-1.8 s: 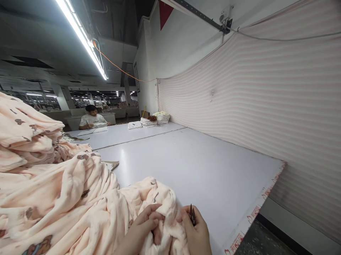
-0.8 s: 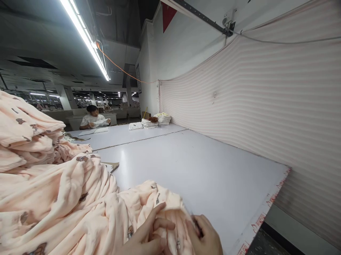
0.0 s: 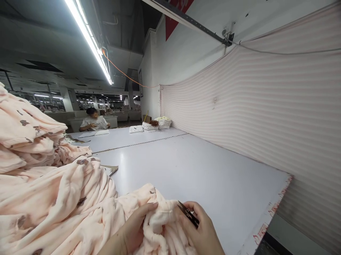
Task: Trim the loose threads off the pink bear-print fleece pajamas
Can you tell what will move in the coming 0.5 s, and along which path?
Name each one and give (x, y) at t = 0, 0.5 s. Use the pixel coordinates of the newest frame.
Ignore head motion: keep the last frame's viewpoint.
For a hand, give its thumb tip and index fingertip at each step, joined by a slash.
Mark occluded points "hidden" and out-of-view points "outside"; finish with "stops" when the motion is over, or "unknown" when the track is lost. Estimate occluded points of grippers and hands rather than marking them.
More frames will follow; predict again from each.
black thread snips: (189, 215) (194, 248)
pink bear-print fleece pajamas: (160, 223) (156, 234)
left hand: (160, 202)/(166, 211) (159, 198)/(162, 199)
right hand: (181, 211)/(181, 208) (178, 250)/(175, 232)

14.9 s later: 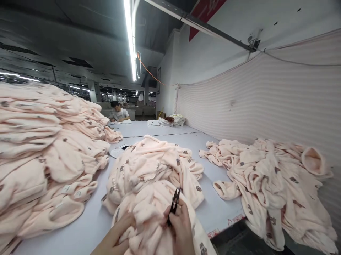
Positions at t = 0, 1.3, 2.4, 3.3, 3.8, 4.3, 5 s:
black thread snips: (174, 205) (168, 208) (170, 208) (192, 209) (202, 209) (193, 212) (178, 202)
pink bear-print fleece pajamas: (152, 216) (152, 214) (156, 212) (161, 217) (170, 219) (168, 214) (159, 210)
right hand: (169, 210)/(171, 205) (168, 212)/(164, 208) (172, 211)/(166, 200) unknown

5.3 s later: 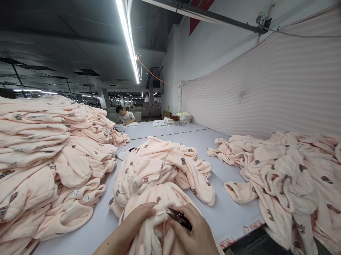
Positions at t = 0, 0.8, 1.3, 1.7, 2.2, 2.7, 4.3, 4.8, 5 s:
black thread snips: (180, 218) (181, 218) (179, 219) (181, 217) (204, 219) (206, 234) (174, 222) (174, 224) (177, 223)
pink bear-print fleece pajamas: (160, 220) (161, 222) (161, 223) (163, 221) (171, 227) (162, 226) (153, 219) stops
left hand: (158, 210)/(166, 211) (163, 216)/(167, 220) (164, 215)/(170, 220) (166, 212)/(170, 214) (171, 204)/(170, 211) (152, 200)/(145, 208) (155, 217)/(155, 222) (156, 217)/(157, 223) (155, 216)/(158, 222)
right hand: (173, 220)/(170, 213) (179, 220)/(172, 215) (179, 220)/(173, 215) (177, 221)/(172, 214) (195, 215)/(192, 213) (199, 231)/(195, 229) (169, 222)/(166, 221) (173, 225)/(169, 220) (172, 223)/(170, 219)

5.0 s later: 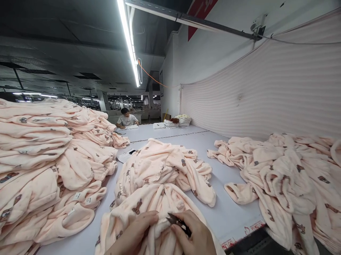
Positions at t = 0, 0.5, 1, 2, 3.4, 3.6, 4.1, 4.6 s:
black thread snips: (180, 223) (197, 223) (196, 233) (172, 226) (172, 220) (166, 223) (188, 219) (186, 219)
pink bear-print fleece pajamas: (157, 221) (158, 222) (156, 224) (149, 222) (150, 219) (151, 219) (150, 221) (146, 221)
left hand: (159, 216)/(161, 222) (143, 198)/(149, 204) (139, 206)/(141, 207) (154, 223)/(155, 228) (152, 214)/(151, 218) (152, 213)/(152, 217) (139, 191)/(147, 194) (131, 185)/(131, 189)
right hand: (175, 222)/(172, 219) (191, 219)/(190, 220) (187, 227)/(189, 231) (163, 230)/(163, 221) (166, 217)/(165, 223) (164, 224)/(163, 219) (179, 215)/(179, 219) (174, 217)/(174, 210)

